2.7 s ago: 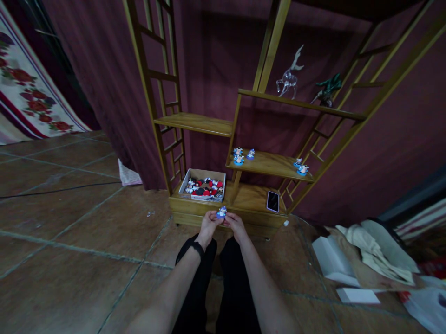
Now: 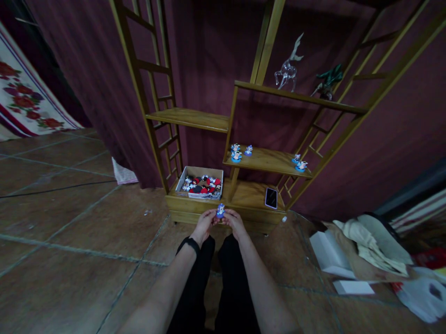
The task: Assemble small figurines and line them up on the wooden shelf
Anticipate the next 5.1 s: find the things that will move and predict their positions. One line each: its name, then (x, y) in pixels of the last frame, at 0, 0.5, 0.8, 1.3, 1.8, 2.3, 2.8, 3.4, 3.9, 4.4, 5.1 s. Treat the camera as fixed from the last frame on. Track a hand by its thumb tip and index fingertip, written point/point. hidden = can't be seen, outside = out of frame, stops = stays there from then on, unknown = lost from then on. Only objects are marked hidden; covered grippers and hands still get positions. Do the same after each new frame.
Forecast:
small purple and white figurine: (220, 212) (221, 210) (221, 211) (221, 210) (223, 210) (223, 212) (222, 215) (224, 212) (228, 213) stops
left hand: (218, 212)/(218, 212) (221, 215)/(220, 209) (221, 215)/(219, 209) (224, 217)/(222, 210) (225, 217)/(221, 213) (224, 218)/(219, 212) (223, 219)/(221, 211) (225, 219)/(223, 211) (225, 221)/(227, 212) (221, 220)/(228, 209) (222, 223)/(228, 212)

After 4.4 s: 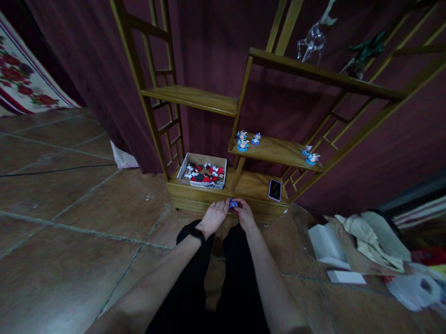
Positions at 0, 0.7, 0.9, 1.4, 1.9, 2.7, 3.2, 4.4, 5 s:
small purple and white figurine: (233, 204) (233, 205) (230, 203) (229, 201) (228, 200) (227, 199) (227, 197) (230, 200) (229, 204)

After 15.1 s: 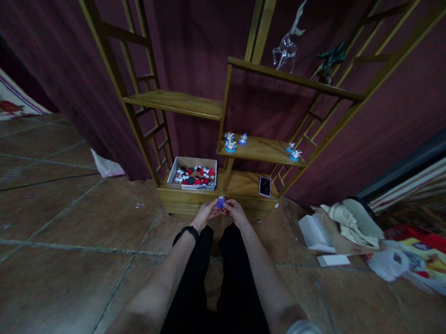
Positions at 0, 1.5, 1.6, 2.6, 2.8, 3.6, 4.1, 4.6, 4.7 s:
left hand: (218, 201)/(221, 206) (220, 207)/(219, 202) (220, 207)/(219, 202) (222, 209)/(220, 201) (223, 209)/(220, 201) (223, 202)/(222, 199) (224, 203)/(223, 202) stops

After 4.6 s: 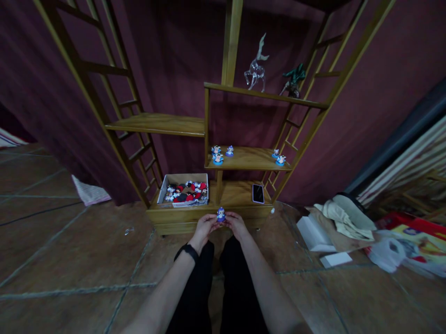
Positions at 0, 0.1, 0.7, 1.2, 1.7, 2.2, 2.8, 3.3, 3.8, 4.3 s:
left hand: (219, 219)/(217, 218) (218, 220)/(216, 219) (220, 210)/(219, 209) (219, 217)/(215, 215) (221, 220)/(219, 217) (223, 221)/(221, 218) (225, 220)/(223, 218) (226, 222)/(221, 220) (227, 222)/(221, 220) (224, 218)/(221, 217)

